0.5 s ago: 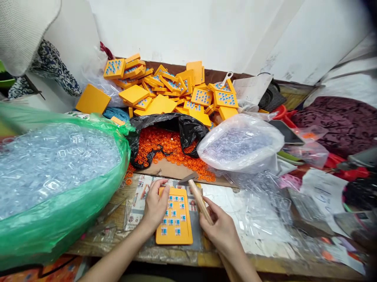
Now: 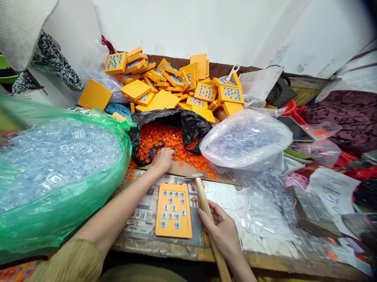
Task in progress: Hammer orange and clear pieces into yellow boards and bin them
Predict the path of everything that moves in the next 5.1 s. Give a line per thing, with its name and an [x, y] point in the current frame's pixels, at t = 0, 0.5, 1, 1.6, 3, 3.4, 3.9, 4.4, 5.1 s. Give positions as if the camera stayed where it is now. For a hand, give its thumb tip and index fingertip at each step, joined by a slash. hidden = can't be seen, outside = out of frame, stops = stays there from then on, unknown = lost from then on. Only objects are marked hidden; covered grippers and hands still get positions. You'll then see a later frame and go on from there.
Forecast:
wooden-handled hammer: [206, 211] [209, 211] [207, 215] [183, 210] [189, 213] [211, 215] [211, 216] [207, 213] [216, 215]
left hand: [172, 156]/[176, 156] [167, 167]/[171, 171] [167, 169]/[171, 170] [162, 193]/[168, 178] [167, 195]/[175, 178] [163, 161]/[167, 159] [171, 166]/[173, 170] [177, 196]/[180, 180] [184, 167]/[188, 168]
right hand: [199, 209]/[200, 200] [202, 210]/[202, 201] [205, 228]/[205, 217] [194, 227]/[184, 205] [197, 231]/[189, 208] [205, 218]/[211, 203] [207, 218]/[212, 203] [206, 228]/[205, 206] [210, 217]/[216, 204]

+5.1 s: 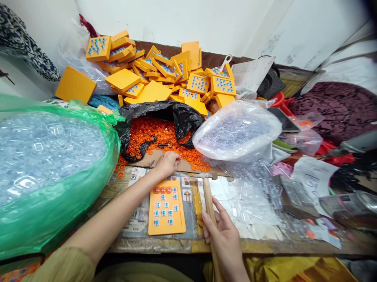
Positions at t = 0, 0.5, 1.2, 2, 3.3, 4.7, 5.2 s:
wooden-handled hammer: [210, 208] [209, 208] [199, 211] [211, 209] [198, 216] [213, 210] [213, 214]
left hand: [178, 162]/[181, 162] [175, 172]/[182, 166] [173, 191]/[178, 172] [174, 158]/[179, 156] [174, 197]/[178, 185] [174, 161]/[176, 161] [171, 183]/[173, 179]
right hand: [204, 210]/[210, 196] [202, 210]/[209, 197] [202, 226]/[199, 205] [205, 213]/[211, 198] [206, 236]/[201, 214] [206, 214]/[214, 200] [206, 223]/[214, 205]

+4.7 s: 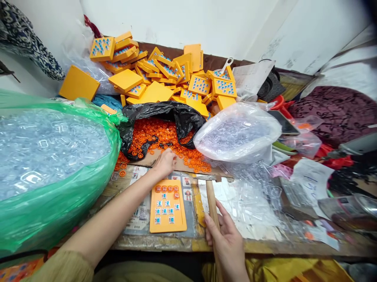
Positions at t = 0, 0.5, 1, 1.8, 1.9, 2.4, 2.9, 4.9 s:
wooden-handled hammer: [213, 209] [213, 213] [198, 225] [192, 224] [192, 224] [202, 216] [210, 212] [209, 230]
left hand: [174, 160]/[176, 161] [172, 182]/[174, 178] [167, 203]/[169, 192] [163, 205]/[170, 189] [164, 204]/[171, 189] [165, 191]/[170, 180] [167, 157]/[169, 156] [171, 210]/[177, 199]
right hand: [206, 213]/[214, 200] [206, 222]/[214, 205] [204, 244]/[198, 220] [200, 245]/[194, 219] [200, 246]/[195, 220] [200, 230]/[200, 211] [204, 219]/[210, 204] [207, 238]/[209, 222]

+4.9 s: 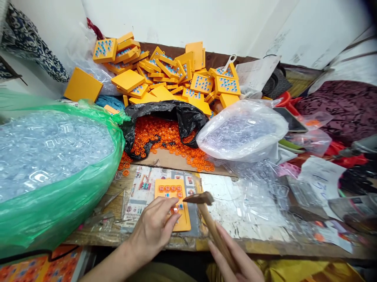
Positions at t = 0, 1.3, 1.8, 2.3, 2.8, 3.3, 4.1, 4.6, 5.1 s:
wooden-handled hammer: [213, 230] [215, 207] [198, 231] [203, 219] [207, 208] [206, 207] [191, 228] [200, 223] [212, 207]
left hand: [174, 209]/[180, 198] [172, 160]/[176, 161] [166, 212]/[171, 202] [165, 212]/[168, 199] [172, 157]/[176, 156] [178, 159]/[179, 159] [159, 212]/[164, 196] [160, 205]/[161, 192] [189, 155]/[188, 153]
right hand: [211, 238]/[212, 221] [208, 206]/[215, 194] [206, 248]/[202, 227] unknown

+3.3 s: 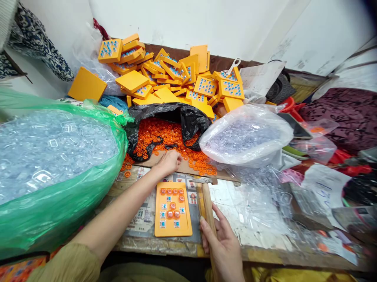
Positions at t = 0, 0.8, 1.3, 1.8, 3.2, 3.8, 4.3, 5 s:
wooden-handled hammer: [209, 213] [194, 234] [202, 230] [215, 213] hidden [215, 236] [219, 214] [213, 222]
left hand: [180, 162]/[181, 162] [161, 216]/[166, 200] [161, 210]/[163, 196] [192, 158]/[190, 156] [158, 227]/[163, 213] [161, 226]/[162, 214] [96, 148]/[95, 142] [156, 199]/[161, 196]
right hand: [202, 217]/[209, 203] [200, 253]/[195, 231] [203, 244]/[201, 225] [208, 217]/[215, 204] unknown

